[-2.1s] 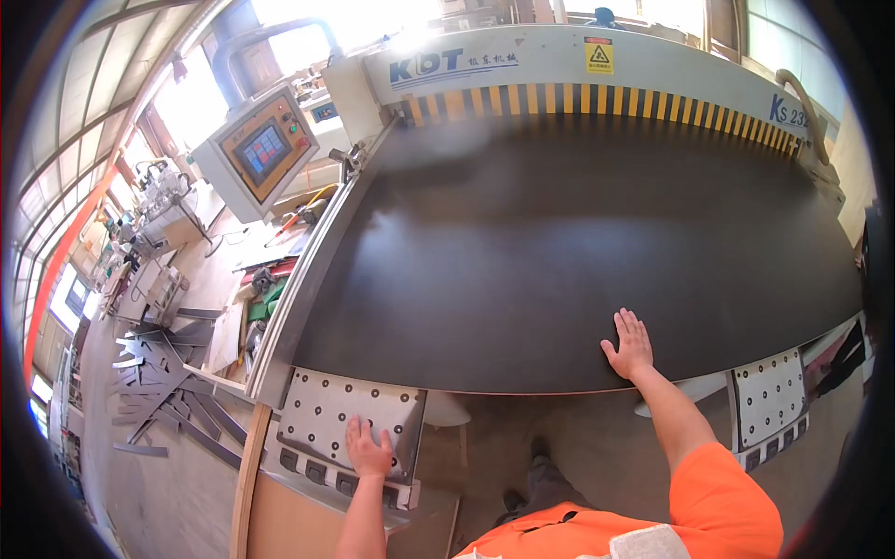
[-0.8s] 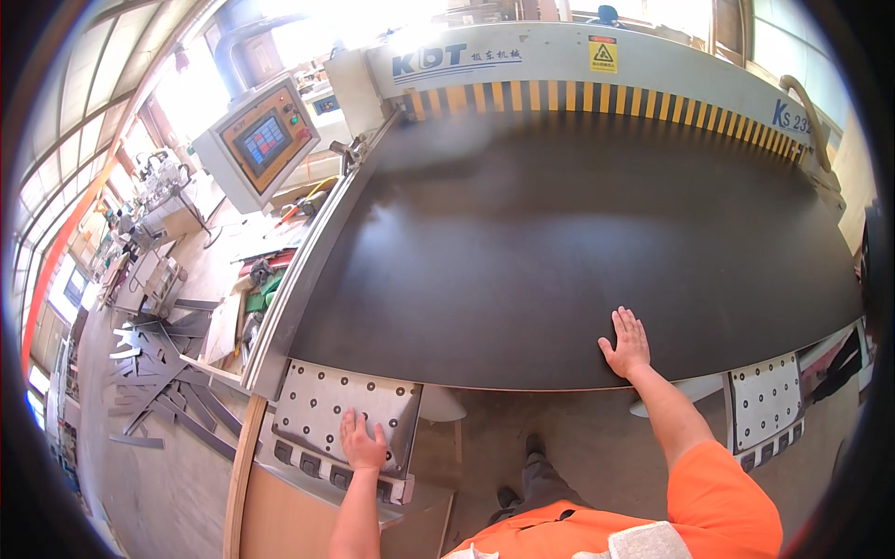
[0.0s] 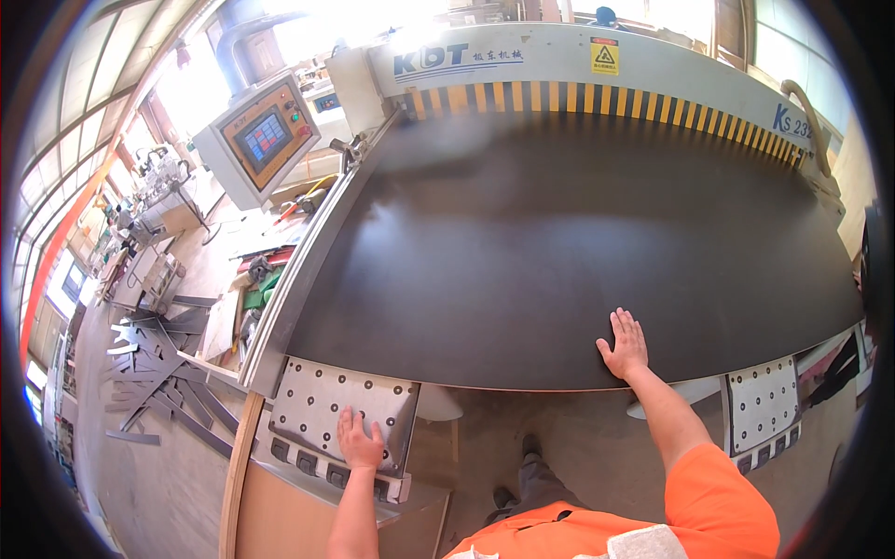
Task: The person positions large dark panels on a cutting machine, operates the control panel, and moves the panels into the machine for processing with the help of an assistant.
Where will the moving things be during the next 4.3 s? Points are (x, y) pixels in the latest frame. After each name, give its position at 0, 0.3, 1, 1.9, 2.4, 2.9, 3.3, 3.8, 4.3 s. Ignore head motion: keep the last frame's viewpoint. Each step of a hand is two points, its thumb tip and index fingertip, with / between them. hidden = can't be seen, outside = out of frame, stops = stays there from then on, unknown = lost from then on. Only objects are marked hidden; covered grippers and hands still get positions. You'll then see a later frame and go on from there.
large dark panel: (571, 242) (571, 242) (571, 242) (571, 242) (586, 252) (590, 249) (600, 251) (596, 236) (584, 220)

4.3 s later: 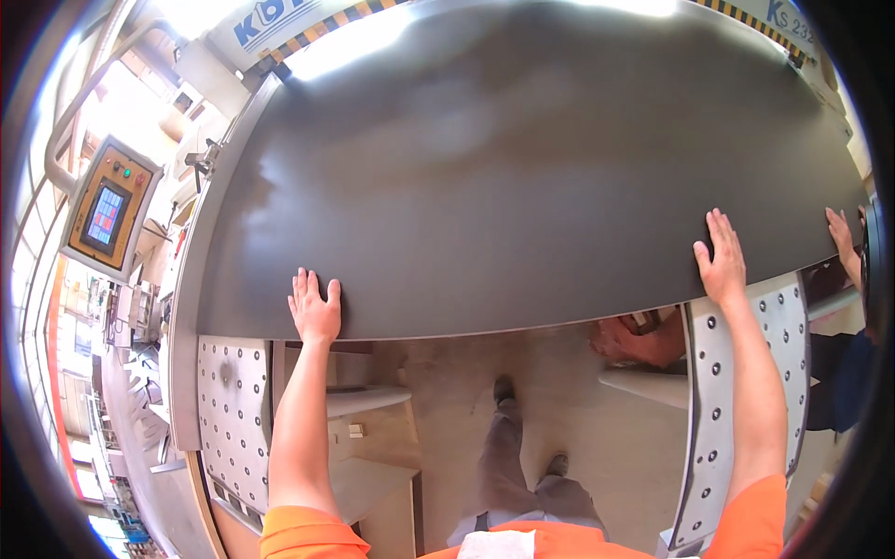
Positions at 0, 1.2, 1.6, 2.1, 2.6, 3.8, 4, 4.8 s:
large dark panel: (503, 151) (480, 88) (473, 85) (471, 75) (440, 70) (299, 91) stops
left hand: (334, 283)/(309, 272) (344, 135)/(326, 137) (346, 127)/(328, 130) (358, 131)/(344, 132) (374, 131)/(350, 127) (172, 170)/(163, 164) (148, 180)/(136, 176) (319, 251)/(326, 234)
right hand: (702, 244)/(713, 214) (633, 93)/(648, 81) (623, 83)/(639, 72) (622, 86)/(634, 76) unknown

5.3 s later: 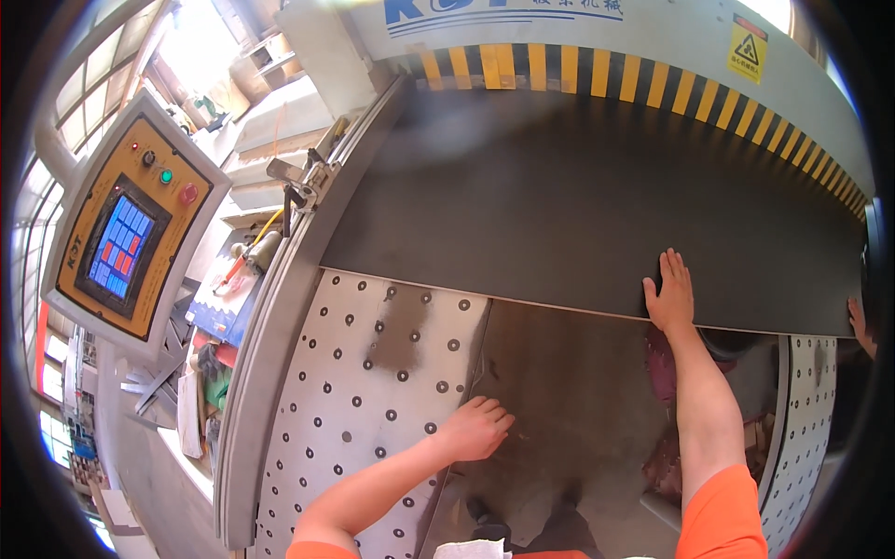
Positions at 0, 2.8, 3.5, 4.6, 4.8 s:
left hand: (502, 436)/(509, 420) (471, 432)/(470, 422) stops

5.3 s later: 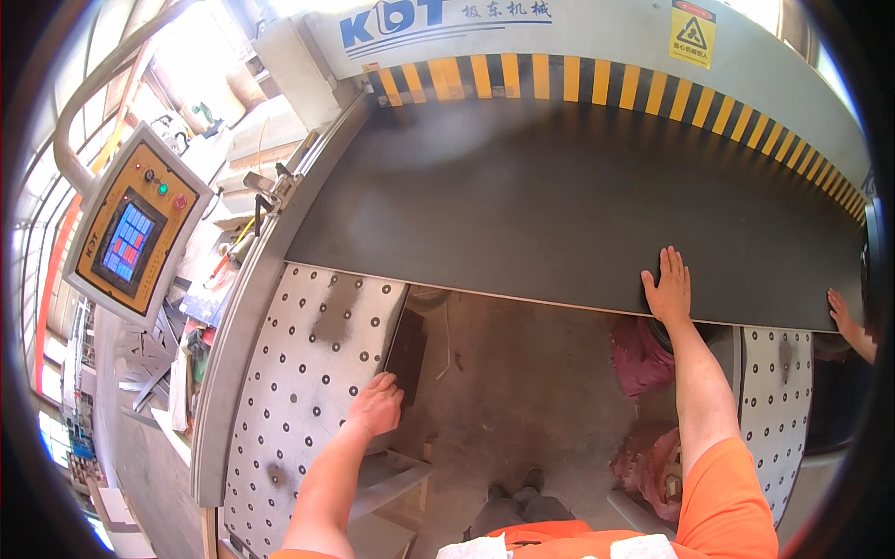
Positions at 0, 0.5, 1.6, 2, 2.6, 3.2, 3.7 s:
left hand: (398, 403)/(397, 396) (399, 404)/(398, 395) (397, 404)/(397, 395) (397, 402)/(397, 393) (440, 374)/(445, 354) (500, 276)/(482, 246) (503, 307)/(477, 258)

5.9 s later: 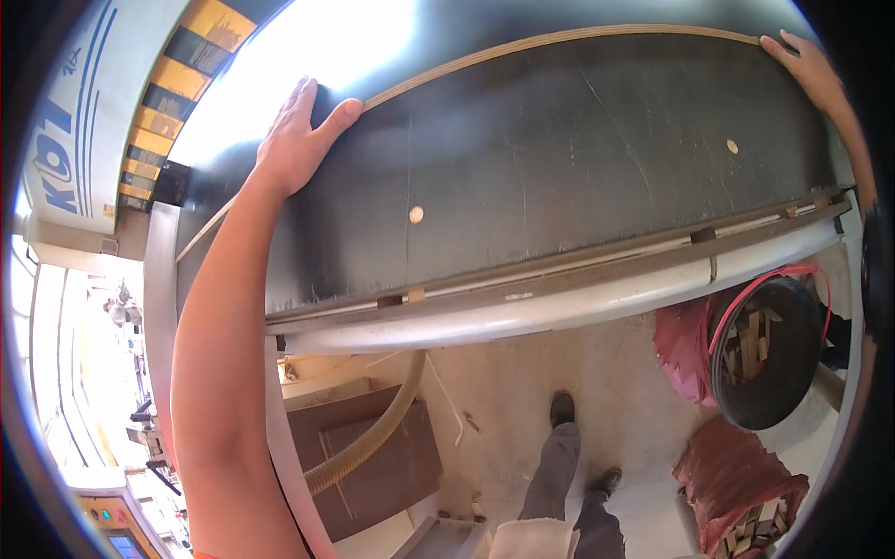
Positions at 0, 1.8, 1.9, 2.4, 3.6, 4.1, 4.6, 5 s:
large dark panel: (524, 17) (429, 64) stops
left hand: (353, 105)/(303, 81) (272, 476)/(246, 449) (241, 490)/(216, 469) (129, 509)/(120, 508) (315, 473)/(292, 443) (308, 469)/(288, 440) (302, 457)/(284, 429) (335, 494)/(300, 468)
right hand: (765, 44)/(786, 29) outside/(647, 10) (557, 2)/(639, 10) (550, 5)/(625, 24) (532, 21)/(631, 9) (524, 20)/(628, 6) (531, 123)/(584, 52) (613, 483)/(638, 434)

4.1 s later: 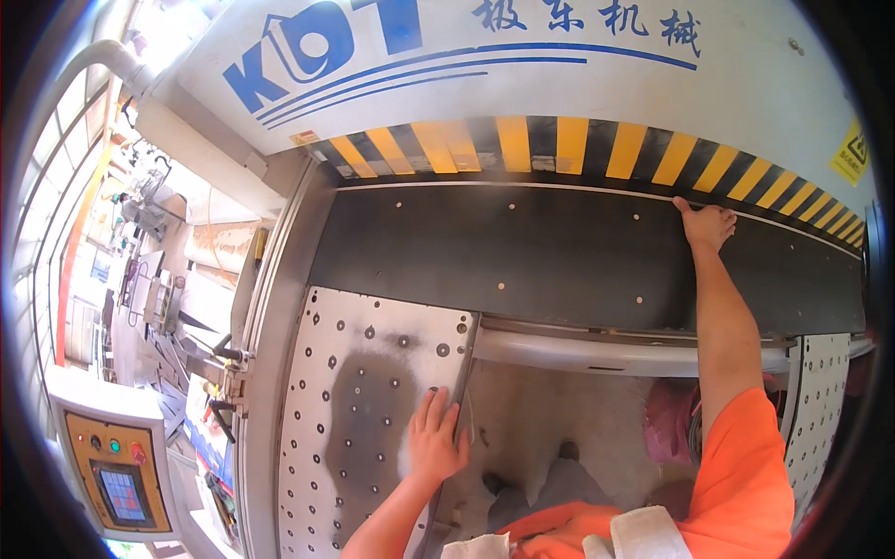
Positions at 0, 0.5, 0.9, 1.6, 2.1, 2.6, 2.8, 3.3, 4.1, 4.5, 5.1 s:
left hand: (464, 432)/(456, 407) (456, 422)/(454, 398) (459, 457)/(445, 432) outside/(400, 555) outside outside outside outside outside stops
right hand: (676, 199)/(725, 211) (665, 266)/(699, 240) (629, 475)/(649, 445) (717, 551)/(748, 536) (721, 557)/(750, 541) outside/(752, 543) outside/(751, 543) outside/(750, 544) (723, 550)/(755, 534) (731, 541)/(759, 527) (730, 546)/(757, 531)

